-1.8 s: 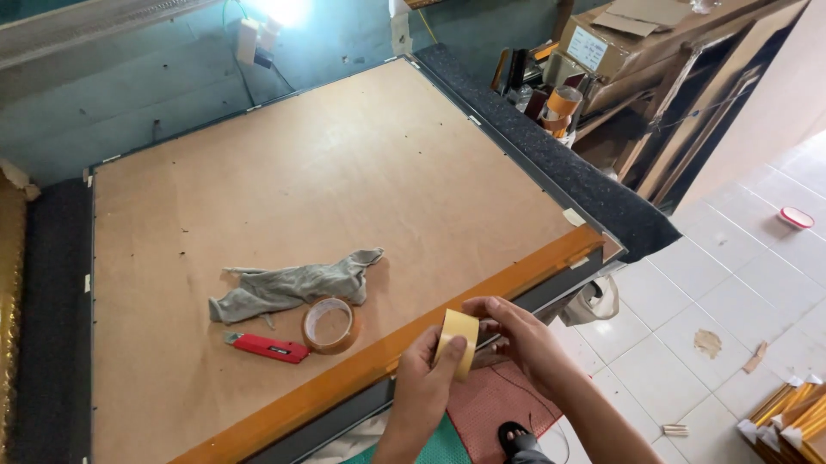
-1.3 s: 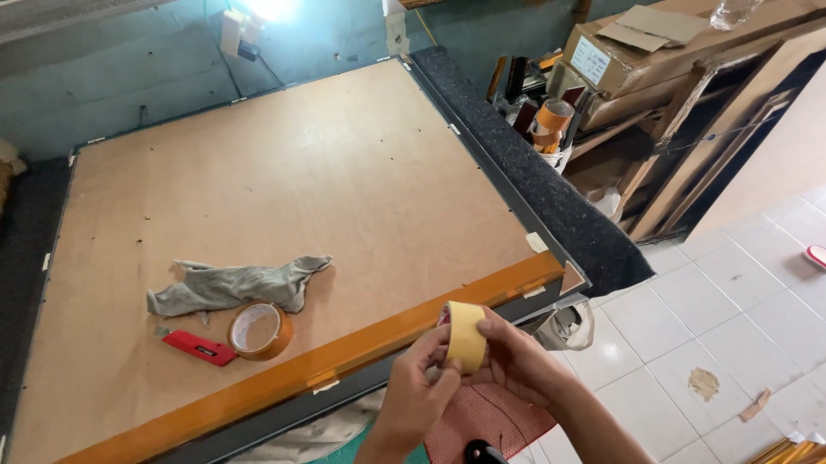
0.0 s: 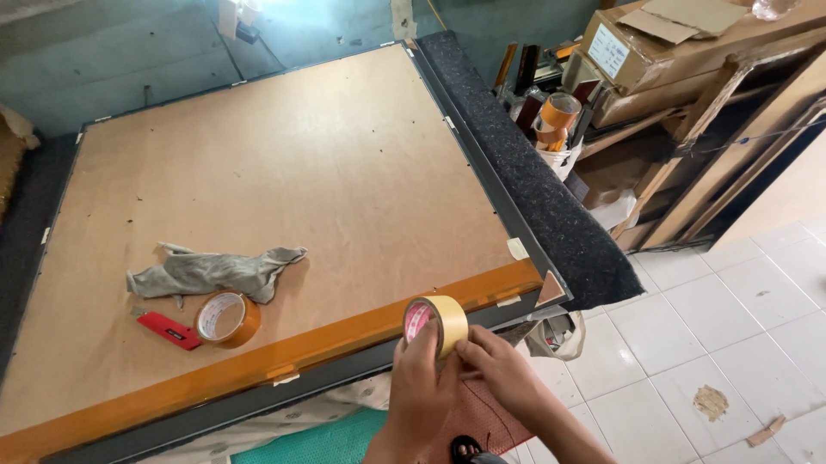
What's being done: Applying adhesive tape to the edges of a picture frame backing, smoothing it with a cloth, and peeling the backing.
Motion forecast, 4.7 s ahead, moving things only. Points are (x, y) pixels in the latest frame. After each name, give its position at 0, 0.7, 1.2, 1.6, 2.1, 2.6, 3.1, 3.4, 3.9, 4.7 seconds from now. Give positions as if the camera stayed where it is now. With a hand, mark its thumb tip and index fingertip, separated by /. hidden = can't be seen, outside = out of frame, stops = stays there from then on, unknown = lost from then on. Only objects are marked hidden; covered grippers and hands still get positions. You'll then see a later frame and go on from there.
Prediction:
yellow tape roll with pink core: (435, 325) (465, 328) (468, 328) (474, 330) (475, 327) (479, 319) (478, 319) (483, 323) (483, 325) (455, 329)
left hand: (455, 356)/(446, 326) (486, 364)/(486, 340) (488, 363)/(488, 340) (493, 365)/(492, 340) (495, 361)/(495, 335) (496, 354)/(496, 330) (496, 355)/(496, 325) (500, 358)/(498, 330) (503, 357)/(500, 333) (516, 347)/(478, 312)
right hand: (462, 343)/(452, 354) (491, 359)/(499, 309) (493, 356)/(503, 322) (495, 360)/(501, 317) (499, 357)/(497, 307) (504, 347)/(511, 300) (513, 343)/(514, 293) (521, 327)/(520, 303) (520, 326)/(519, 293) (550, 299)/(548, 304)

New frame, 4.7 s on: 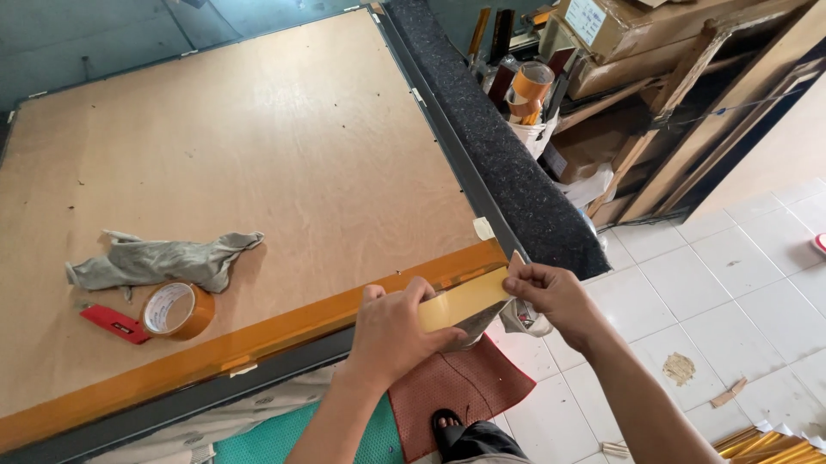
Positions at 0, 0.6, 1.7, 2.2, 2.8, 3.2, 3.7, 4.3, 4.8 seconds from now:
left hand: (467, 336)/(430, 301) (433, 323)/(444, 311) (432, 313)/(437, 305) (431, 313)/(434, 304) (441, 313)/(437, 310) (429, 313)/(425, 304) (430, 314)/(427, 307) (431, 306)/(430, 303) (435, 301)/(430, 303)
right hand: (506, 284)/(506, 289) (529, 271)/(537, 271) (527, 268)/(532, 270) (526, 266)/(530, 270) (541, 267)/(543, 270) (527, 265)/(529, 272) stops

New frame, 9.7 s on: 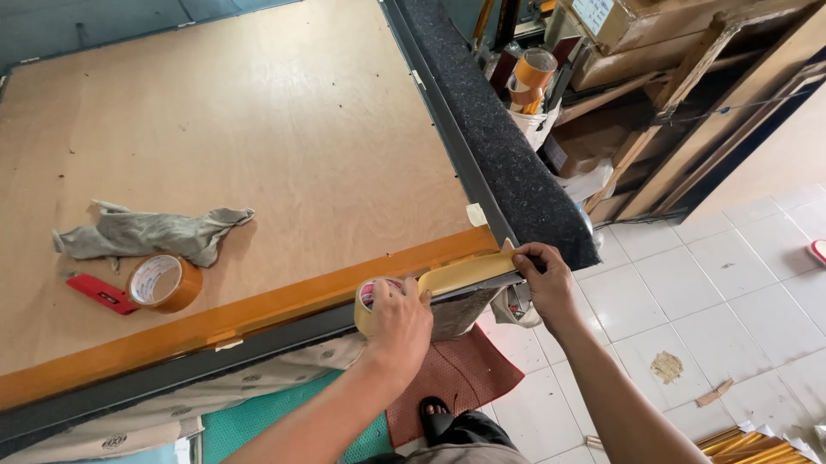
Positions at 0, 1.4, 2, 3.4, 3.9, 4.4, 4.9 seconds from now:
left hand: (424, 299)/(413, 301) (421, 302)/(411, 304) (419, 306)/(412, 306) (395, 307)/(397, 310) (399, 309)/(400, 306) (400, 311)/(402, 310) (392, 308)/(399, 308)
right hand: (513, 258)/(516, 253) (480, 267)/(478, 257) (516, 264)/(532, 235) (443, 284)/(445, 269) (440, 288)/(446, 269) (447, 289)/(455, 228) (512, 267)/(550, 250)

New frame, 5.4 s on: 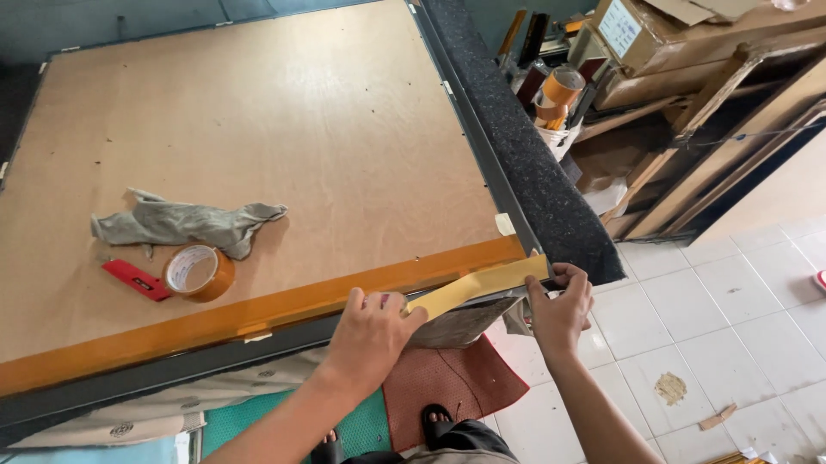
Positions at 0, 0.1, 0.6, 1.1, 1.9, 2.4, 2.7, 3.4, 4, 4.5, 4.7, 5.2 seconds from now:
yellow tape roll with pink core: (383, 313) (353, 322) (153, 366) outside hidden hidden hidden hidden outside outside outside hidden
left hand: (400, 321)/(411, 312) (367, 329)/(379, 318) (163, 387)/(174, 369) outside/(12, 406) (24, 409)/(28, 421) (9, 419)/(20, 426) (15, 416)/(30, 419) (12, 420)/(25, 421) outside outside outside outside
right hand: (530, 280)/(554, 268) (528, 281)/(553, 269) (371, 296)/(391, 274) (186, 347)/(194, 320) (217, 360)/(229, 343) (219, 361)/(229, 346) (223, 362)/(231, 345) (221, 368)/(227, 343) (224, 368)/(230, 343) (212, 367)/(213, 321) (140, 386)/(146, 337) outside

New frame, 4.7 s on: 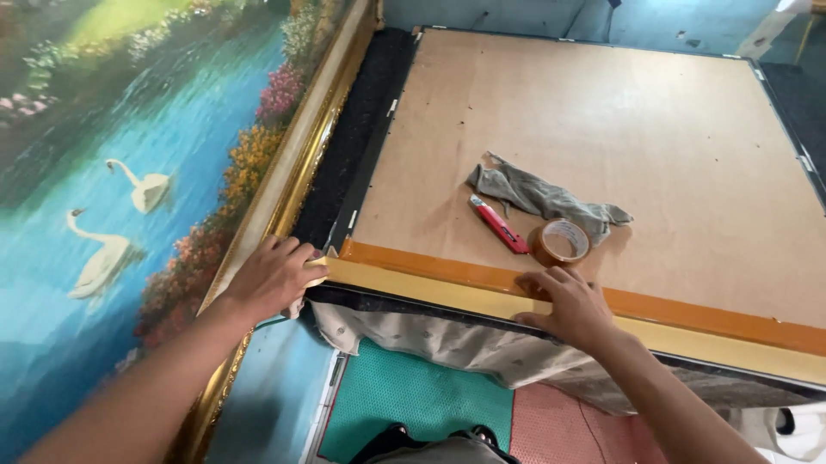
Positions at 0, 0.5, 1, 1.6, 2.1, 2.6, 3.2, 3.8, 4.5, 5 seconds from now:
red utility knife: (498, 226) (498, 226) (498, 226) (498, 226) (498, 226) (498, 226) (498, 226) (498, 226) (444, 220) (304, 294)
left hand: (304, 278)/(316, 273) (296, 261)/(298, 268) (294, 254)/(295, 264) (295, 256)/(295, 265) (293, 257)/(295, 263) (291, 257)/(294, 262) (294, 262)/(294, 238) (294, 261)/(286, 249) (301, 261)/(294, 249) (294, 257)/(286, 248)
right hand: (517, 318)/(524, 282) (379, 277)/(384, 259) (345, 268)/(354, 259) (340, 268)/(352, 258) (340, 270)/(352, 258) (329, 275)/(346, 255) (307, 269)/(330, 240) (366, 242)/(383, 222) (423, 222)/(434, 225) (289, 293)/(296, 299)

